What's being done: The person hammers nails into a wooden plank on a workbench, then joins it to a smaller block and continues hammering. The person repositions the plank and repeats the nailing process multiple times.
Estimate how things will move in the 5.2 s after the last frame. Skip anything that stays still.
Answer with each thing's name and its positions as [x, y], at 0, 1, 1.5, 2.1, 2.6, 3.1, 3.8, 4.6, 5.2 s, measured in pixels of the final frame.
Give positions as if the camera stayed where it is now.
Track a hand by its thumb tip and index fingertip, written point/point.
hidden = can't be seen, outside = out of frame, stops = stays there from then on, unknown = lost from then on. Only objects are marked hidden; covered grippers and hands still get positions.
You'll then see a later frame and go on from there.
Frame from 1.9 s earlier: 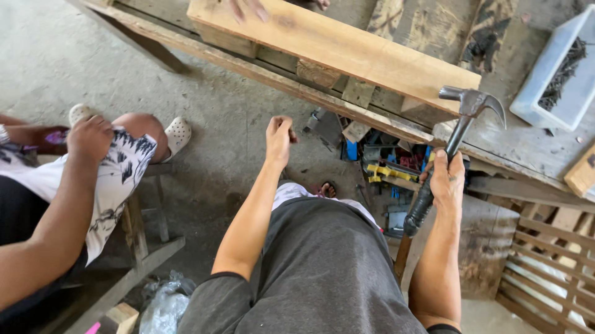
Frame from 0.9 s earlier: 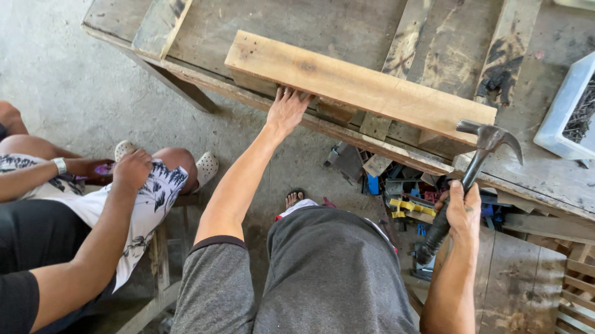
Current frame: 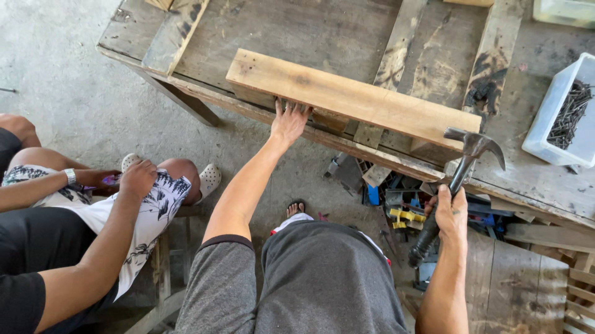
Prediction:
claw hammer with black grip: [455, 186] [454, 186] [453, 188] [451, 191] [453, 189] [455, 193] [455, 197] [493, 173] [487, 172]
long light wooden plank: [353, 98] [353, 98] [353, 98] [353, 98] [353, 98] [353, 98] [353, 98] [340, 100] [344, 106]
small wooden block: [328, 121] [327, 122] [327, 122] [330, 122] [330, 122] [337, 124] [343, 128] stops
left hand: [304, 114]/[314, 94] [303, 111]/[313, 92] [302, 113]/[311, 94] [362, 155]/[380, 133] [362, 165]/[378, 152] [334, 130]/[315, 110] [321, 133]/[310, 121] [250, 85]/[223, 81] [248, 86]/[219, 85]
right hand: [443, 185]/[442, 190] [443, 187]/[442, 191] [443, 187]/[441, 192] [442, 189]/[443, 193] [442, 186]/[442, 191] [446, 187]/[445, 190] [445, 192]/[445, 195] [472, 169]/[479, 173] [475, 165]/[478, 171]

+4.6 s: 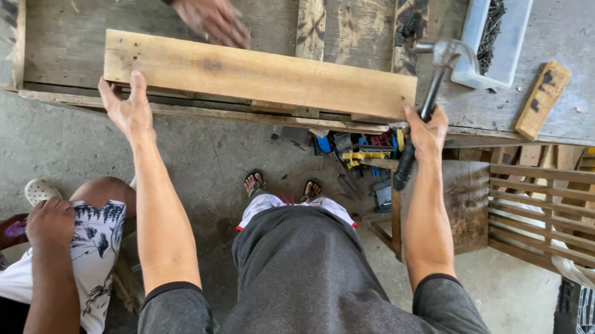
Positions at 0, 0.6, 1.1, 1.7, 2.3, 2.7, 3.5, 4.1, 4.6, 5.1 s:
claw hammer with black grip: [426, 109] [421, 110] [420, 110] [421, 112] [421, 116] [395, 129] [348, 140] [346, 136] [332, 142] [356, 147]
long light wooden plank: [260, 75] [269, 79] [269, 79] [269, 83] [268, 87] [269, 84] [261, 77] stops
left hand: [140, 72]/[101, 73] [139, 74]/[98, 79] [141, 75]/[97, 80] [270, 129]/[246, 75] [270, 119]/[278, 56] [269, 118]/[279, 56] [238, 153]/[243, 155] [286, 82]/[284, 73] [283, 91]/[283, 86] [286, 85]/[286, 81]
right hand: [407, 109]/[414, 112] [410, 105]/[413, 109] [409, 106]/[410, 109] [410, 107]/[412, 114] [409, 110]/[411, 117] [392, 135]/[390, 139] [340, 147]/[353, 145] [338, 144]/[351, 141] [328, 150]/[340, 149] [351, 153]/[349, 153]

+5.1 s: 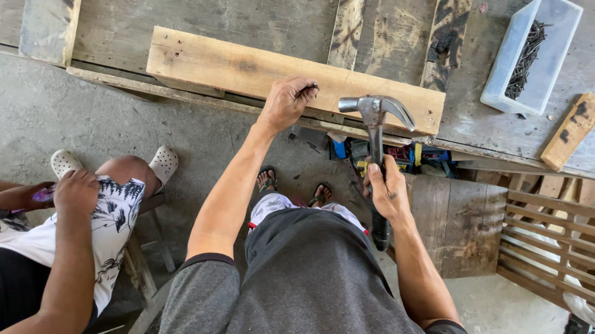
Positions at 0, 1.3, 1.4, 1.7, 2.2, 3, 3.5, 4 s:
claw hammer with black grip: [377, 158] [366, 133] [369, 137] [372, 140] [391, 139] [364, 145] [358, 151] [392, 147]
dark metal nail: [310, 92] [312, 97] [314, 97] [318, 97] [324, 96] hidden hidden hidden
left hand: [315, 90]/[315, 86] [318, 96]/[320, 92] [317, 96]/[319, 93] [316, 99]/[324, 88] [293, 119]/[300, 56] [297, 122]/[303, 59] [299, 116]/[306, 62] [304, 117]/[308, 54]
right hand: [372, 163]/[369, 163] [364, 147]/[377, 140] [362, 149]/[375, 143] [366, 148]/[380, 149] [383, 157]/[391, 148] [356, 152]/[371, 149] [353, 154]/[366, 151] [383, 162]/[395, 162]

